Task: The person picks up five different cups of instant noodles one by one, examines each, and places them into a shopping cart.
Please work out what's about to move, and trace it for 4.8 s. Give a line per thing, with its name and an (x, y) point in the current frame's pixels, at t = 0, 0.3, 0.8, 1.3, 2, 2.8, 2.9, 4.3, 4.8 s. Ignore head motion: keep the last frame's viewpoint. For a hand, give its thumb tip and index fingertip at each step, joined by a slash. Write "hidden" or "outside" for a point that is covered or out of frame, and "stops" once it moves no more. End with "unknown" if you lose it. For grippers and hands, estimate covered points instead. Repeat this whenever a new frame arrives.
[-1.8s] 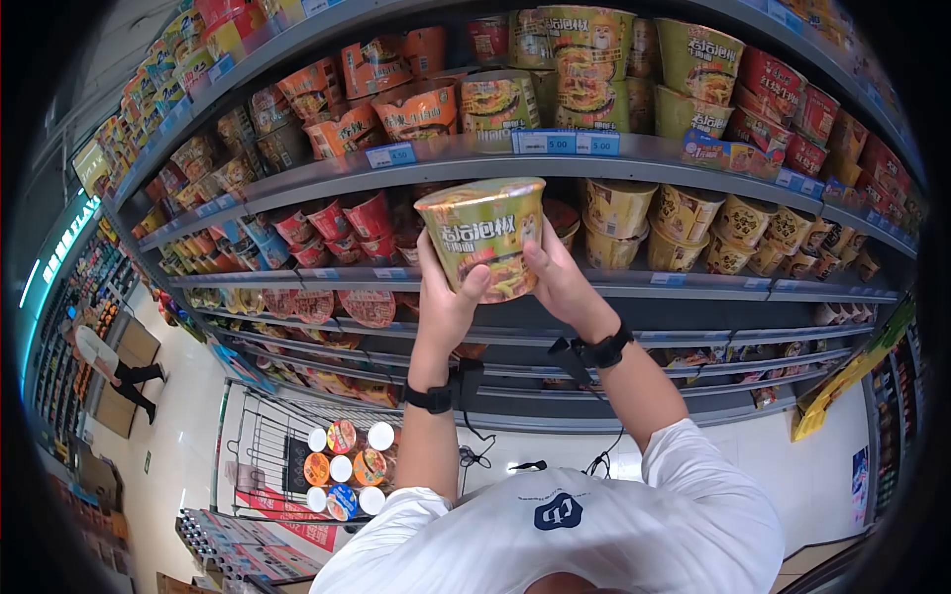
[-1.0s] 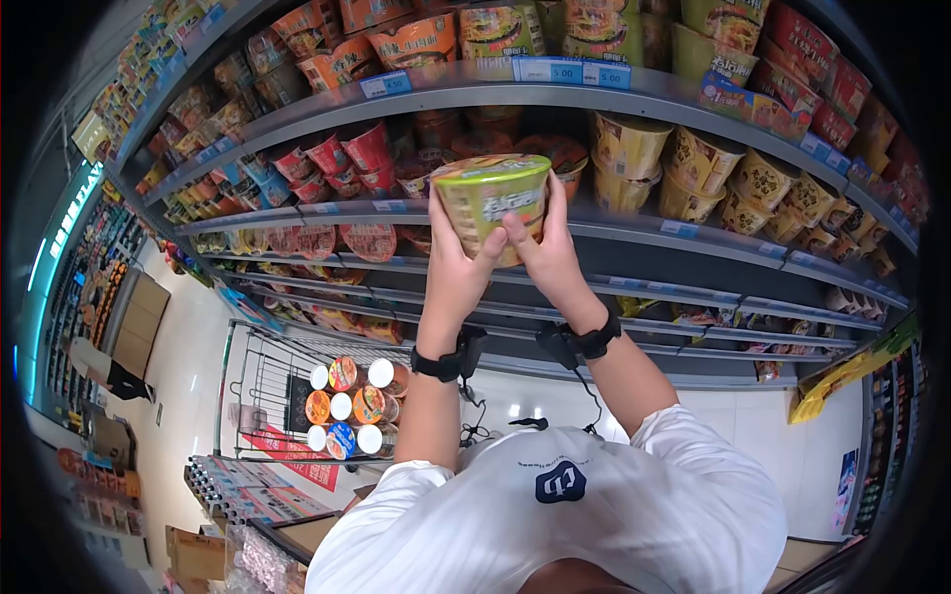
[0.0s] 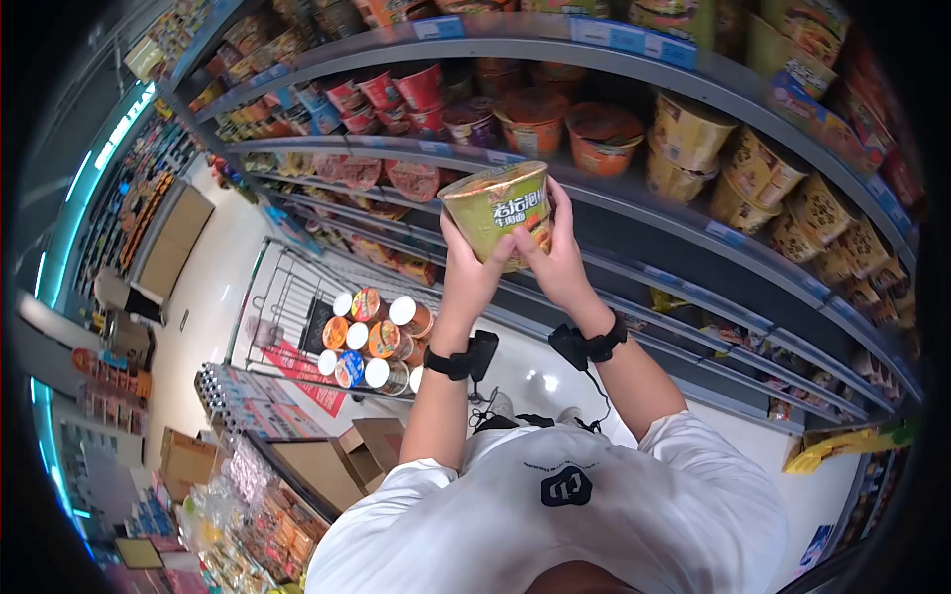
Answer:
green instant noodle cup: (501, 212) (417, 250) (301, 309) (295, 340) (387, 354) (413, 365) (416, 370) (413, 379) (447, 400)
wire shopping cart: (334, 330) (334, 330) (334, 330) (334, 330) (334, 330) (334, 330) (334, 330) (337, 350) (381, 366)
left hand: (508, 233)/(459, 195) (384, 267)/(393, 247) (277, 335)/(275, 314) (283, 354)/(278, 347) (364, 354)/(379, 360) (397, 364)/(406, 376) (410, 372)/(411, 383) (407, 401)/(403, 406) (441, 423)/(440, 424)
right hand: (516, 227)/(547, 180) (442, 242)/(429, 227) (304, 296)/(306, 273) (294, 341)/(301, 302) (369, 349)/(389, 334) (408, 361)/(405, 347) (409, 366)/(399, 347) (440, 356)/(448, 355) (491, 395)/(492, 388)

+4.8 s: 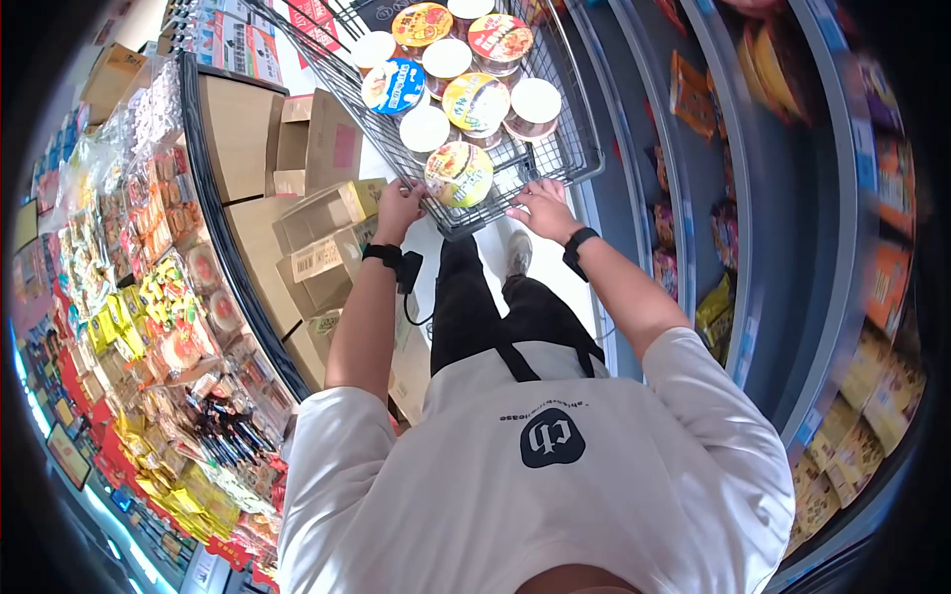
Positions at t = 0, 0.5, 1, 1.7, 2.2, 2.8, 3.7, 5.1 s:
green instant noodle cup: (459, 174) (485, 267) (482, 308) (527, 443) stops
wire shopping cart: (450, 86) (542, 300) (586, 395) (624, 566) stops
left hand: (422, 187)/(420, 186) (435, 256)/(432, 253) (422, 259)/(420, 263) (427, 291)/(413, 276) (711, 554)/(733, 542) unknown
right hand: (509, 213)/(516, 203) (521, 292)/(523, 279) (600, 376)/(600, 362) (635, 485)/(638, 478) (710, 576)/(720, 572) unknown

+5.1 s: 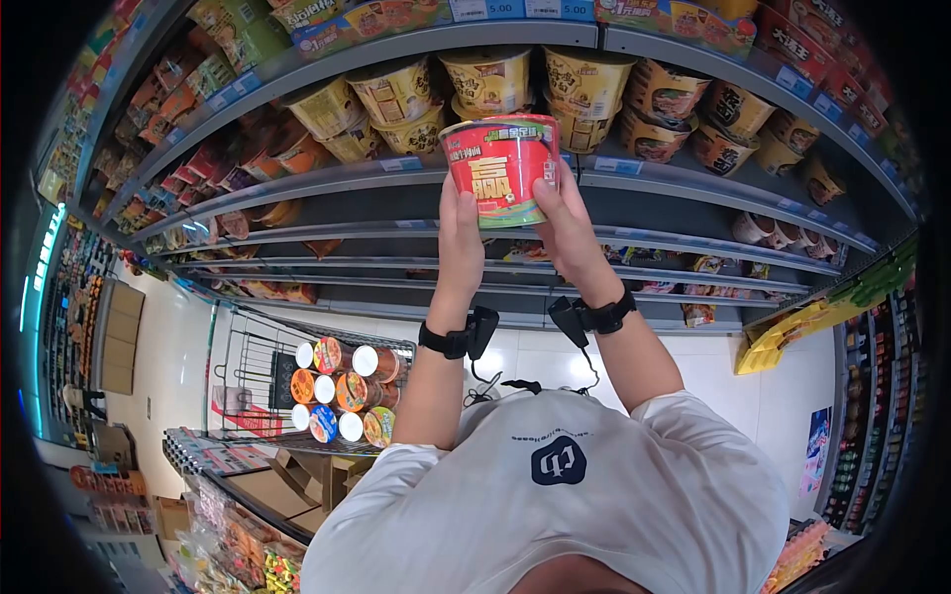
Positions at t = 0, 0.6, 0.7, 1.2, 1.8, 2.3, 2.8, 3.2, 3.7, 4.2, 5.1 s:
red instant noodle cup: (502, 171) (507, 174) (506, 180) (517, 184) (518, 188) (523, 182) (504, 182) (514, 180) (531, 221) (521, 206) (512, 191)
left hand: (466, 188)/(452, 162) (471, 190)/(451, 166) (487, 193)/(454, 167) (475, 198)/(460, 170) (486, 202)/(466, 174) (484, 197)/(472, 168) (477, 195)/(471, 171) (521, 239)/(467, 170) (517, 238)/(478, 169) (475, 214)/(465, 178) (519, 226)/(464, 169)
right hand: (536, 178)/(535, 148) (537, 186)/(538, 159) (523, 194)/(553, 151) (543, 192)/(556, 159) (532, 201)/(567, 160) (546, 193)/(562, 158) (554, 187)/(557, 156) (578, 210)/(569, 155) (566, 226)/(572, 165) (562, 196)/(570, 165) (562, 182)/(571, 163)

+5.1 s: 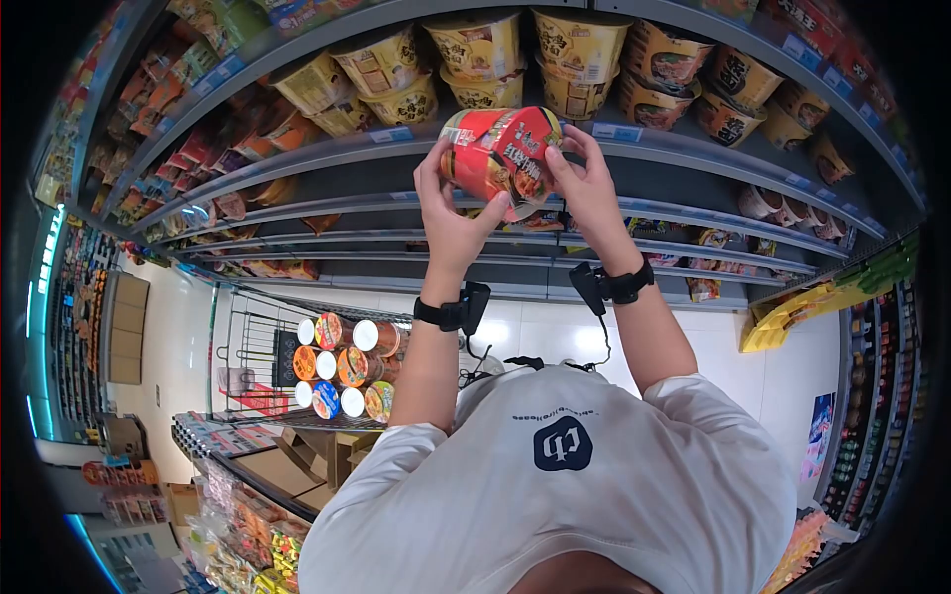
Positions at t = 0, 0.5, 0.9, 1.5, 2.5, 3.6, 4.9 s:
red instant noodle cup: (501, 157) (508, 153) (509, 172) (506, 182) (343, 295) (361, 351) (443, 365)
left hand: (508, 193)/(449, 136) (529, 210)/(422, 152) unknown
right hand: (554, 147)/(565, 128) (572, 156)/(542, 141) (565, 168)/(530, 152) (537, 234)/(559, 133) (314, 335)/(311, 283) (309, 331)/(321, 330) (405, 363)/(416, 355)

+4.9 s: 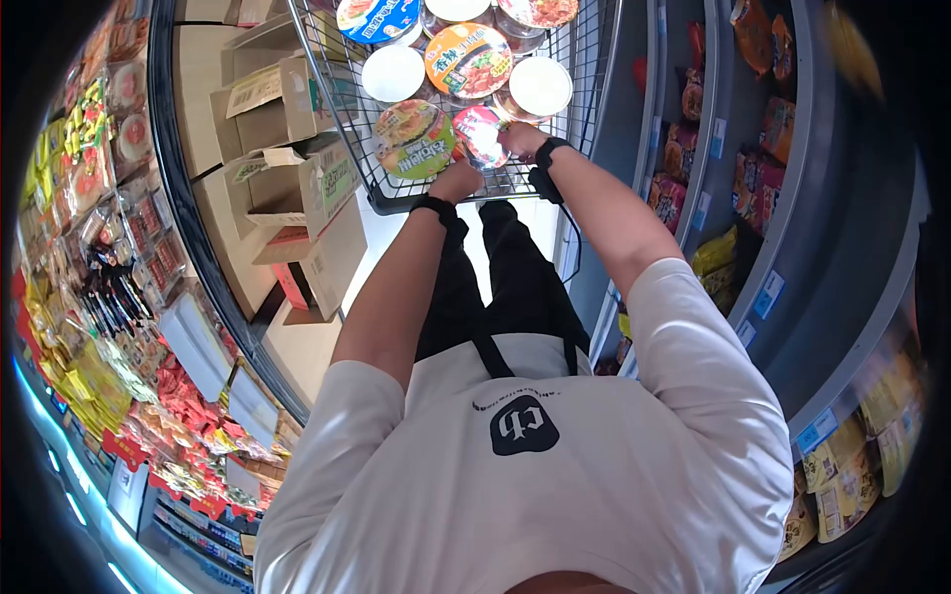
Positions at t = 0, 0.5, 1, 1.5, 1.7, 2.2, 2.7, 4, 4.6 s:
green instant noodle cup: (413, 141) (413, 141) (413, 144) (407, 174) (402, 192) (404, 236) (404, 240) hidden hidden
red instant noodle cup: (480, 137) (478, 137) (476, 131) (458, 144) (453, 157) (451, 204) (454, 221) (454, 221) hidden
wire shopping cart: (461, 62) (461, 62) (444, 32) (459, 103) (468, 155) (516, 258) (528, 387) stops
left hand: (479, 178)/(472, 171) (478, 197)/(464, 186) (411, 217)/(427, 195) (399, 242)/(419, 221) (402, 263)/(410, 237) (403, 303)/(411, 276) (396, 285)/(397, 274) (559, 543)/(563, 536) outside
right hand: (490, 133)/(506, 147) (507, 149)/(514, 149) (532, 213)/(530, 192) (526, 253)/(520, 231) (514, 281)/(513, 256) (504, 327)/(508, 306) (559, 418)/(568, 409) (604, 587)/(611, 584) outside

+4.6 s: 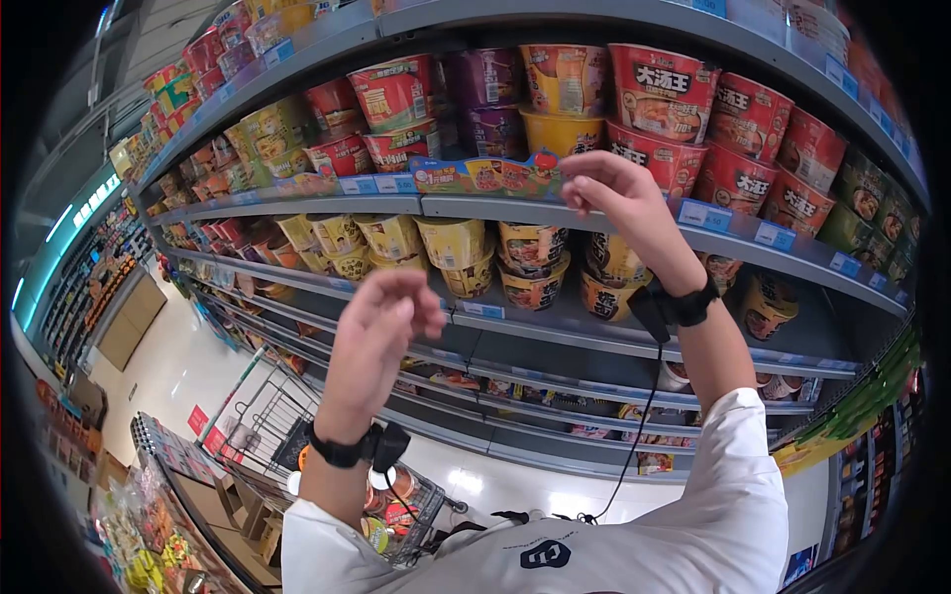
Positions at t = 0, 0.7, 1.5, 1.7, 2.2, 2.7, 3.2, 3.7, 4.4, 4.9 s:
red instant noodle cup: (392, 92) (394, 92) (379, 278) (402, 279) (406, 282) (399, 295) (407, 295) (415, 301) (446, 302) (472, 315)
left hand: (408, 305)/(422, 277) (381, 98)/(368, 95) (343, 304)/(357, 276) (363, 305)/(369, 284) (357, 310)/(386, 288) (369, 319)/(378, 286) (370, 313)/(384, 286) (369, 320)/(394, 291) (415, 327)/(402, 289) (450, 334)/(437, 296)
right hand: (580, 183)/(563, 167) (383, 105)/(426, 80) (410, 279)/(422, 253) (415, 285)/(422, 259) (429, 288)/(426, 259) (417, 308)/(426, 270) (426, 305)/(429, 274) (441, 312)/(448, 273) (458, 322)/(481, 282) (494, 329)/(514, 285)

